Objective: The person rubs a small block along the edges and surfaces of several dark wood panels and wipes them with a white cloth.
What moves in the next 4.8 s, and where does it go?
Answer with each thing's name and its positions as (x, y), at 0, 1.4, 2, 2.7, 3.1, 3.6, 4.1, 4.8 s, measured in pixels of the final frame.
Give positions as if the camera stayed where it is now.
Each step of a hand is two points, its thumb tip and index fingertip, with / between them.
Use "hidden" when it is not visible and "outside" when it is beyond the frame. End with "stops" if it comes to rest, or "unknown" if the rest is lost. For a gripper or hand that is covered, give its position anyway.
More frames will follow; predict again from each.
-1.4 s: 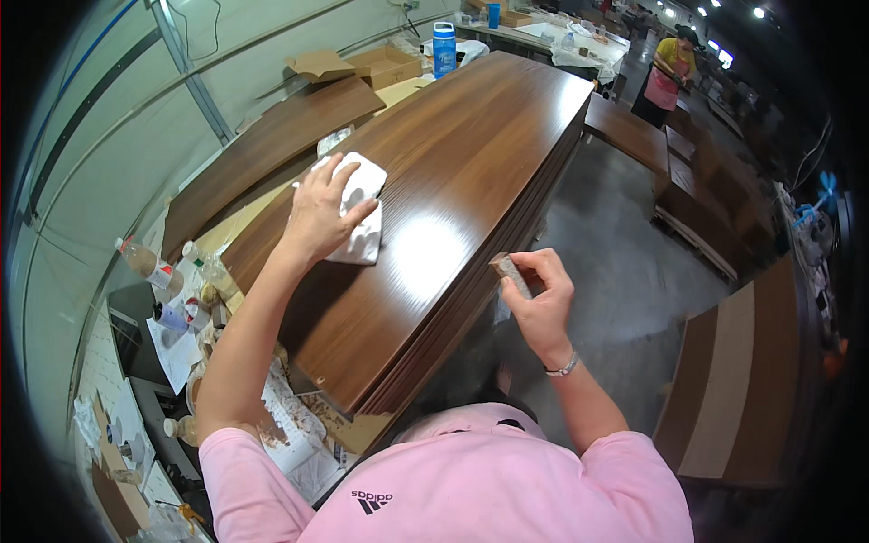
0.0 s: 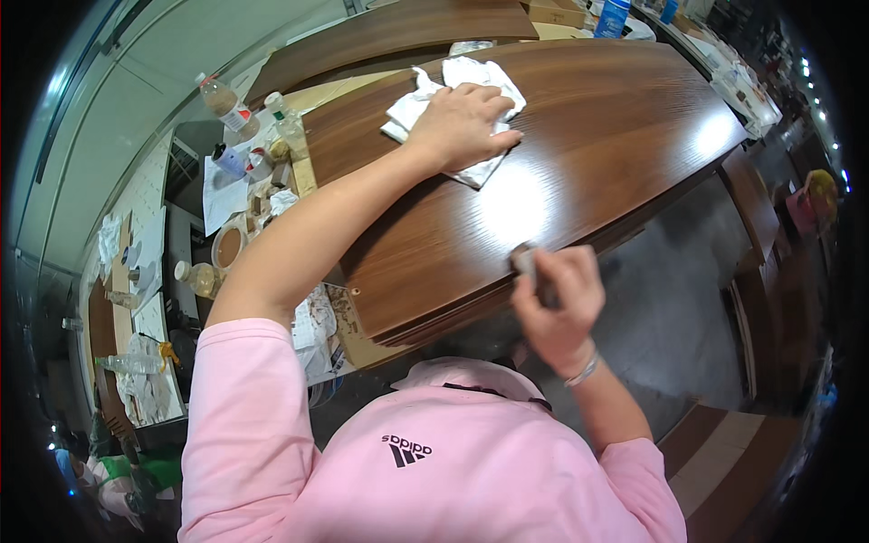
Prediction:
white cloth: (455, 115) (678, 146) (521, 222) (534, 217) (708, 141) (717, 133) (723, 116) (694, 100)
small sanding block: (532, 271) (716, 323) (718, 264) (692, 242) (737, 271) (744, 277) (744, 129) (723, 127)
left hand: (515, 136)/(506, 103) (681, 188)/(699, 169) (523, 299)/(559, 260) (536, 302)/(565, 253) (707, 171)/(724, 157) (715, 159)/(728, 148) (730, 136)/(731, 135) (704, 110)/(703, 111)
right hand: (530, 275)/(538, 253) (713, 325)/(719, 319) (716, 269)/(719, 262) (692, 241)/(694, 242) (735, 268)/(735, 269) (743, 279)/(745, 277) (743, 135)/(746, 123) (724, 125)/(719, 124)

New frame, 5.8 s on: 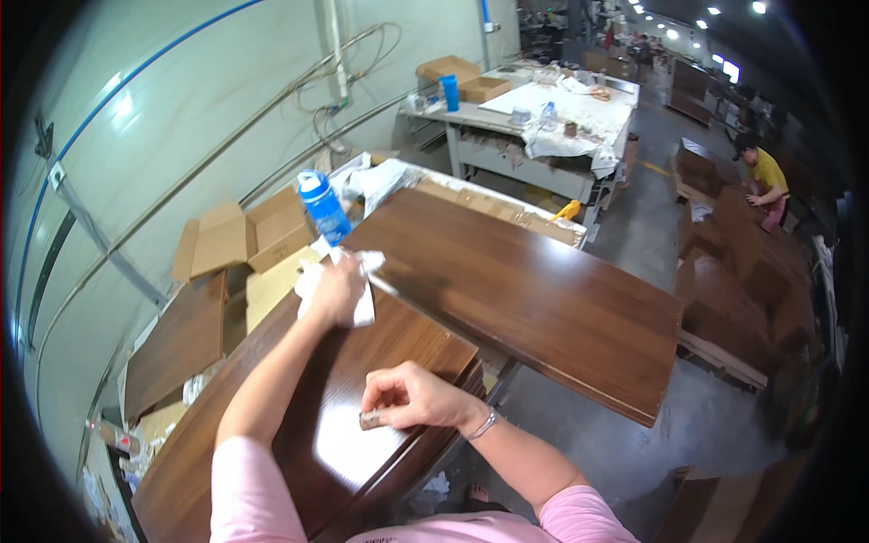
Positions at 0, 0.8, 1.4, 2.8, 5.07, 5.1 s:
white cloth: (339, 282) (330, 283) (224, 386) (173, 535) outside (239, 540)
small sanding block: (372, 419) (372, 404) (380, 374) (437, 325) (448, 321) (445, 323)
left hand: (362, 278)/(362, 265) (353, 277)/(346, 260) (235, 372)/(226, 356) (182, 534)/(167, 518) outside outside/(249, 540)
right hand: (372, 425)/(371, 418) (377, 408)/(370, 403) (386, 369)/(378, 367) (434, 308)/(427, 303) stops

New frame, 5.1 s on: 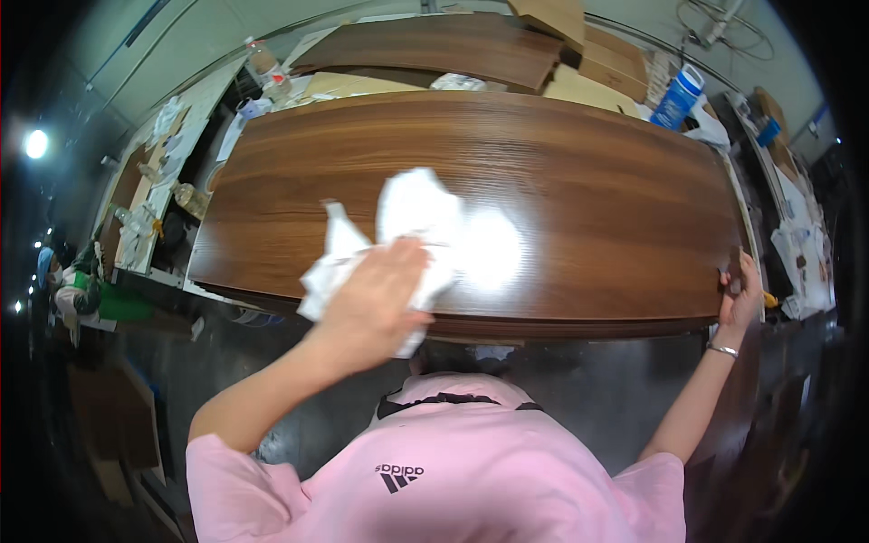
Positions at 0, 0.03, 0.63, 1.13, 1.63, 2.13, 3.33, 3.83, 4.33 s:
white cloth: (391, 251) (437, 251) (634, 288) (711, 296) (720, 298) (376, 270) (209, 208) (209, 208) (370, 242)
small sanding block: (735, 276) (733, 274) (736, 443) (684, 465) (709, 422) (736, 312) (302, 171) (215, 263) (209, 194)
left hand: (411, 315)/(419, 257) (451, 323)/(467, 263) (594, 344)/(646, 318) (681, 324)/(714, 316) (694, 321)/(720, 313) (373, 316)/(398, 288) (231, 255)/(217, 181) (219, 264)/(212, 253) (206, 205)/(205, 195)
right hand: (746, 263)/(741, 253) (745, 261)/(739, 251) (741, 447)/(742, 437) (690, 469)/(688, 466) (718, 424)/(717, 416) (750, 308)/(747, 286) (289, 176)/(316, 127) (248, 213)/(249, 163) (391, 291)/(392, 242)

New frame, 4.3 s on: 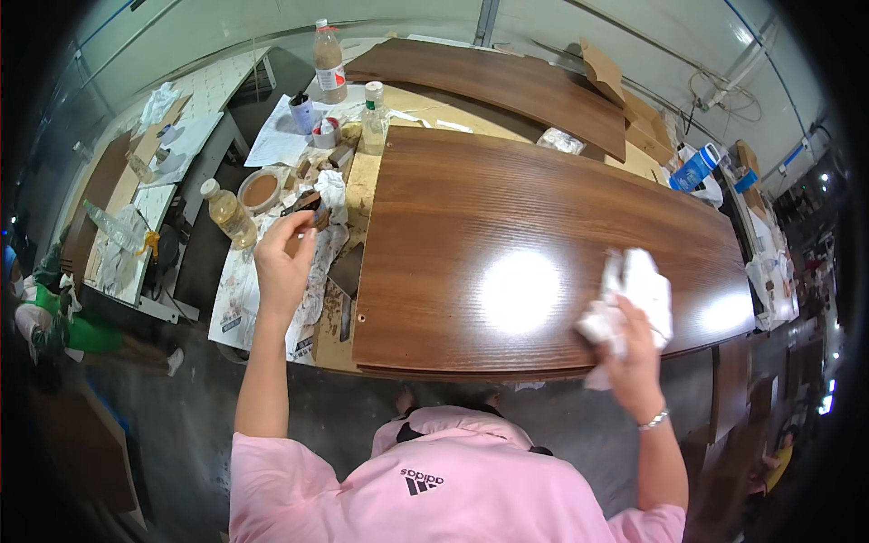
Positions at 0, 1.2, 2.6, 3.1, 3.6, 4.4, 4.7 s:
white cloth: (627, 310) (671, 314) (658, 204) (508, 267) (699, 321) (755, 324) (691, 255)
left hand: (311, 233)/(309, 218) (406, 271)/(395, 250) (435, 291)/(434, 244) (403, 283)/(414, 241) (403, 276)/(413, 235) (466, 262)/(456, 228) (620, 266)/(633, 240)
right hand: (601, 345)/(610, 306) (653, 323)/(661, 298) (630, 195)/(635, 176) (439, 337)/(445, 278) (652, 312)/(665, 295) (739, 312)/(742, 306) (668, 286)/(660, 249)

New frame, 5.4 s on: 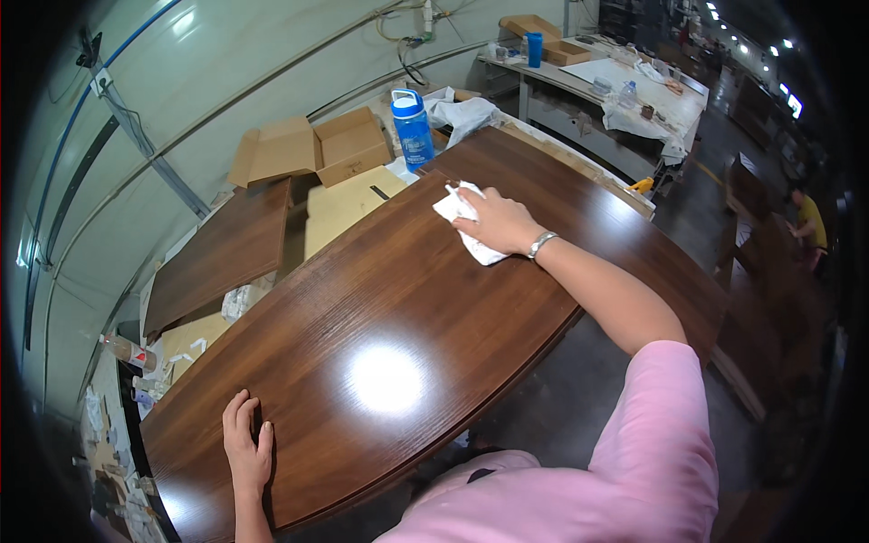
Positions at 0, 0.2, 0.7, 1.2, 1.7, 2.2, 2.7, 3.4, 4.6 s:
white cloth: (471, 221) (521, 253) (557, 328) (570, 266) (300, 427) (252, 319) stops
left hand: (266, 430)/(255, 405) (267, 428)/(256, 404) (268, 424)/(258, 400) (273, 420)/(262, 394) (291, 438)/(283, 403) (232, 318)/(234, 309) stops
right hand: (458, 226)/(464, 194) (510, 250)/(518, 219) (544, 362)/(558, 316) (541, 266)/(555, 245) (255, 440)/(232, 390) (352, 469)/(336, 437) (374, 492)/(356, 472) (364, 483)/(362, 471) (347, 469)/(330, 452)

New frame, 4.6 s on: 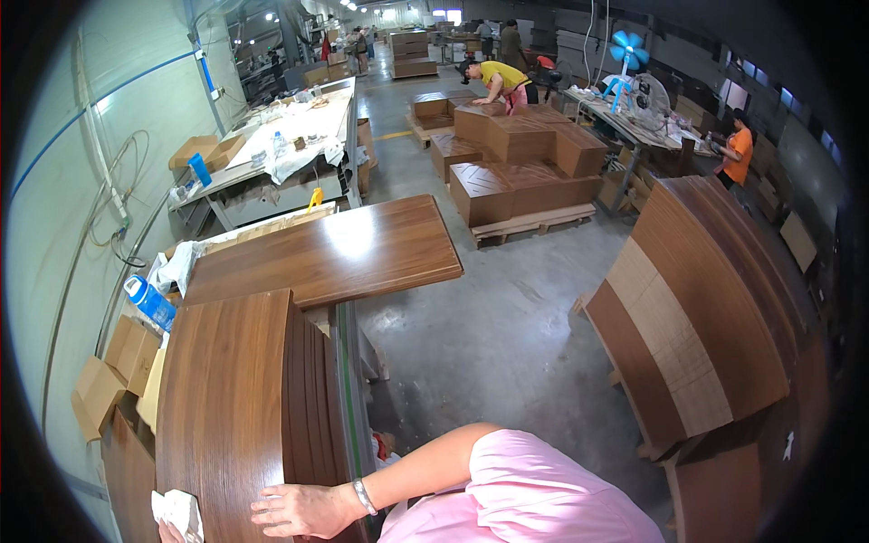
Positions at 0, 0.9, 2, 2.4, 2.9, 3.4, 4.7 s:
white cloth: (178, 514) (191, 522) outside hidden hidden hidden hidden
long dark wood panel: (221, 441) (237, 438) (240, 463) (209, 532) outside outside hidden
left hand: (166, 524)/(163, 520) (184, 534)/(171, 524) outside unknown
right hand: (298, 536)/(271, 532) (314, 535)/(294, 537) (333, 531)/(302, 533) (322, 521)/(293, 525) (311, 474)/(276, 484) (263, 485)/(248, 495) (66, 425)/(78, 379)

